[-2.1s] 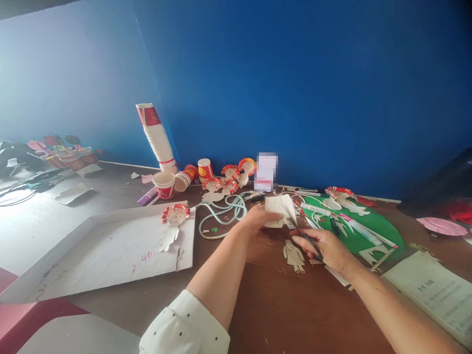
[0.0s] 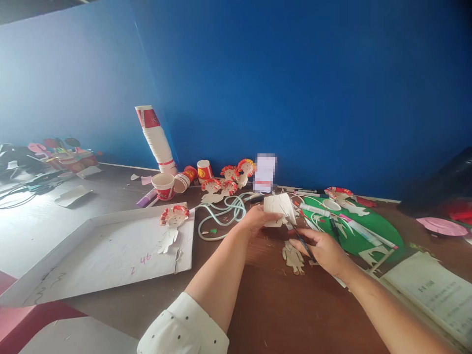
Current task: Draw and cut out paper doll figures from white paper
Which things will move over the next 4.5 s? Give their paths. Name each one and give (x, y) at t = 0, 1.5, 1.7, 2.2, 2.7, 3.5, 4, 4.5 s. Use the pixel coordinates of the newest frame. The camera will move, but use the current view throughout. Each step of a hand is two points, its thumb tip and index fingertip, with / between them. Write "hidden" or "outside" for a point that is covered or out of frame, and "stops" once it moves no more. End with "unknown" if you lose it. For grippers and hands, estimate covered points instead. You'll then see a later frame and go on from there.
right hand: (290, 241)/(286, 233) (294, 235)/(294, 243) stops

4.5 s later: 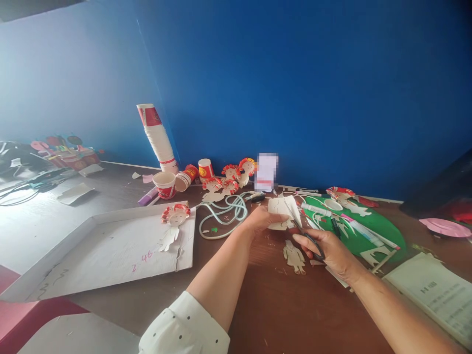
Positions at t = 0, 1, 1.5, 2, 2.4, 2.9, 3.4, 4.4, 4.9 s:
right hand: (295, 235)/(296, 245) (295, 233)/(290, 235) (295, 233)/(292, 239) (294, 232)/(289, 232) (294, 233)/(290, 234) (296, 232)/(297, 243) (296, 233)/(294, 239) (297, 231)/(297, 243) (297, 234)/(298, 245)

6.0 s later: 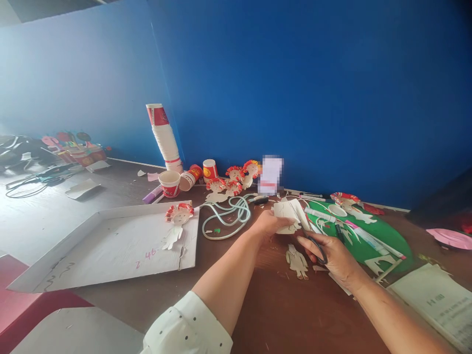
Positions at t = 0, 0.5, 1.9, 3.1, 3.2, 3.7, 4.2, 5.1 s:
right hand: (300, 236)/(295, 240) (299, 236)/(295, 241) (299, 236)/(302, 251) stops

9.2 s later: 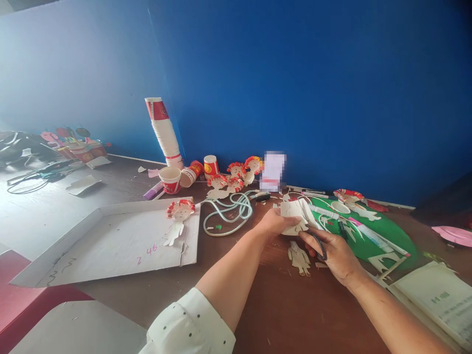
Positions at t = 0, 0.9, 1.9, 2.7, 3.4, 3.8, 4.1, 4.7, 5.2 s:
white paper cutout: (296, 215) (294, 213) (282, 207) (293, 210) (295, 213) (296, 215) (299, 217) (301, 220) (299, 224)
black-handled scissors: (313, 237) (311, 238) (310, 239) (316, 232) (319, 233) (320, 229) (324, 232) (324, 236) (321, 241)
left hand: (305, 219)/(300, 214) (302, 216)/(296, 212) (290, 205)/(287, 203) (299, 209)/(296, 207) (298, 212)/(299, 208) (303, 212)/(301, 212) (306, 216)/(303, 216) (310, 220)/(306, 219) (300, 208)/(298, 210)
right hand: (301, 232)/(306, 247) (300, 237)/(298, 240) (301, 238)/(294, 235) (307, 233)/(310, 247) (319, 232)/(313, 239) (315, 229)/(310, 238) (313, 228)/(309, 240) (310, 232)/(311, 244) (305, 236)/(309, 245)

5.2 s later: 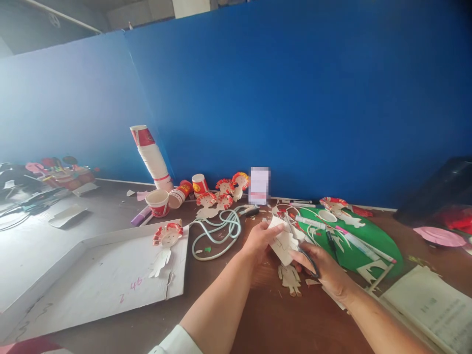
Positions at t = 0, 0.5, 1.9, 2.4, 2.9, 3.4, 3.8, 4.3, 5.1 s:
left hand: (283, 224)/(284, 225) (288, 233)/(287, 229) (289, 232)/(289, 228) (290, 232)/(290, 230) (290, 232)/(290, 231) (289, 231)/(289, 231) (289, 232)/(288, 231) (285, 228)/(290, 229) (286, 225)/(288, 224)
right hand: (291, 253)/(297, 262) (293, 250)/(289, 250) (293, 245)/(288, 243) (294, 246)/(287, 243) (292, 248)/(287, 246) (292, 248)/(288, 250) (292, 250)/(288, 252) (296, 247)/(292, 254) (294, 251)/(296, 263)

